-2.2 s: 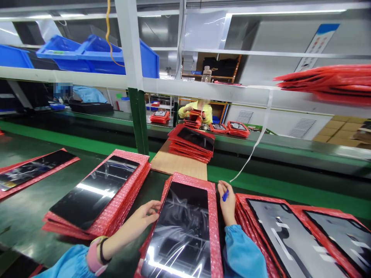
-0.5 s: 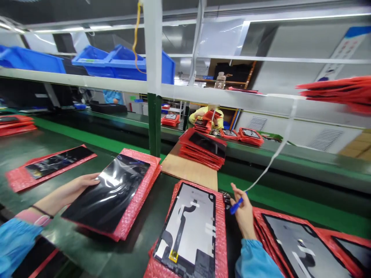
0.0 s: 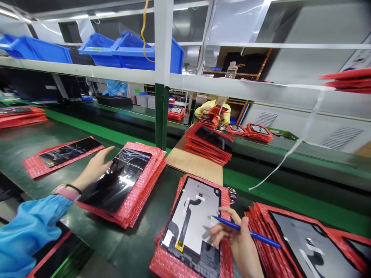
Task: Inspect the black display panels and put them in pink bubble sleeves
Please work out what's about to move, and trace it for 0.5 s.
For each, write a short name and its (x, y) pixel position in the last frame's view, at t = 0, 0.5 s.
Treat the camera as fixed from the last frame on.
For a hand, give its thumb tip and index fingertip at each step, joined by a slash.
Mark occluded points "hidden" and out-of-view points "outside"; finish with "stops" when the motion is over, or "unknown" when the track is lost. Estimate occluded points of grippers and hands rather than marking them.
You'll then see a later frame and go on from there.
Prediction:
blue pen: (246, 232) (239, 257)
left hand: (117, 161)/(118, 150) (177, 209)/(176, 204)
right hand: (242, 214)/(220, 215) (209, 233)/(221, 253)

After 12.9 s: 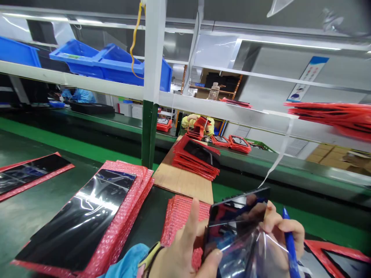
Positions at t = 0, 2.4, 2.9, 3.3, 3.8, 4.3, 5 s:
blue pen: (290, 242) hidden (287, 251) (279, 246) (270, 240) (241, 226) (242, 251)
black display panel: (239, 236) (213, 239) (214, 238) (215, 236) (214, 243) (183, 271) (185, 277)

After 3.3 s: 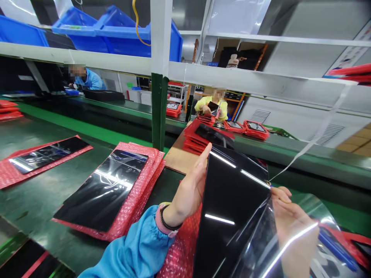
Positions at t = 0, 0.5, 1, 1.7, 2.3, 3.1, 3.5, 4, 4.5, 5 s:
blue pen: (312, 234) (301, 227) (257, 210) (258, 233) (253, 244) (261, 259) (253, 266) (247, 263) (264, 267) outside
black display panel: (235, 216) (232, 223) (196, 243) (198, 249) (190, 244) (103, 188) stops
pink bubble sleeve: (184, 246) (184, 246) (184, 246) (184, 246) (235, 272) (134, 197) stops
black display panel: hidden hidden hidden hidden hidden (202, 237) (202, 237) (202, 237) (207, 238) (223, 207)
left hand: (202, 160)/(212, 143) (218, 182)/(209, 149) (196, 195)/(195, 180) (180, 229)/(184, 220) (190, 223)/(196, 197) (102, 164)/(104, 151) (139, 184)/(141, 171) (184, 225)/(186, 213) (208, 219)/(207, 207) (215, 183)/(210, 174)

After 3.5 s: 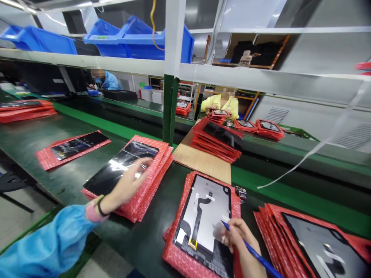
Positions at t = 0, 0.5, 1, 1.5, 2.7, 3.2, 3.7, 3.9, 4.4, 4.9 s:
blue pen: (250, 249) (247, 249) (262, 252) (335, 272) hidden (324, 251) (296, 234) (276, 226) (278, 232) (299, 243)
black display panel: (204, 222) (204, 222) (210, 223) (224, 195) (243, 175) (268, 184) (236, 172) (225, 158) (224, 169) (210, 170)
left hand: (152, 172)/(153, 162) (189, 210)/(192, 201) (211, 206)/(211, 197) (218, 173)/(215, 167) (239, 211)/(250, 210) (213, 161)/(214, 165) (194, 146)/(194, 144) (186, 143)/(186, 142) (180, 139)/(181, 140) (177, 140)/(175, 146)
right hand: (228, 223)/(228, 228) (217, 230)/(229, 249) (229, 225)/(233, 239) (309, 224)/(279, 207) unknown

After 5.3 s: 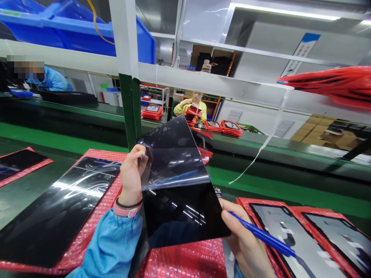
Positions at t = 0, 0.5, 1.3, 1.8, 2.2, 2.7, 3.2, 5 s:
blue pen: (261, 234) (256, 235) (224, 234) (273, 254) (327, 257) (287, 218) (275, 214) (286, 216)
black display panel: (180, 184) (187, 205) (189, 200) (207, 199) (235, 214) (234, 222) (224, 218) (219, 223)
left hand: (143, 152)/(140, 159) (151, 156)/(161, 161) (161, 169)/(171, 167) (177, 196)/(192, 201) (193, 218)/(209, 211) (211, 254)/(192, 196) (212, 238)/(208, 190) (188, 174)/(192, 161)
right hand: (221, 211)/(215, 204) (218, 206)/(217, 190) (201, 221)/(226, 195) (224, 216)/(236, 237) (252, 222)/(263, 249) (257, 202)/(276, 209) (248, 191)/(261, 196) (252, 185)/(264, 191)

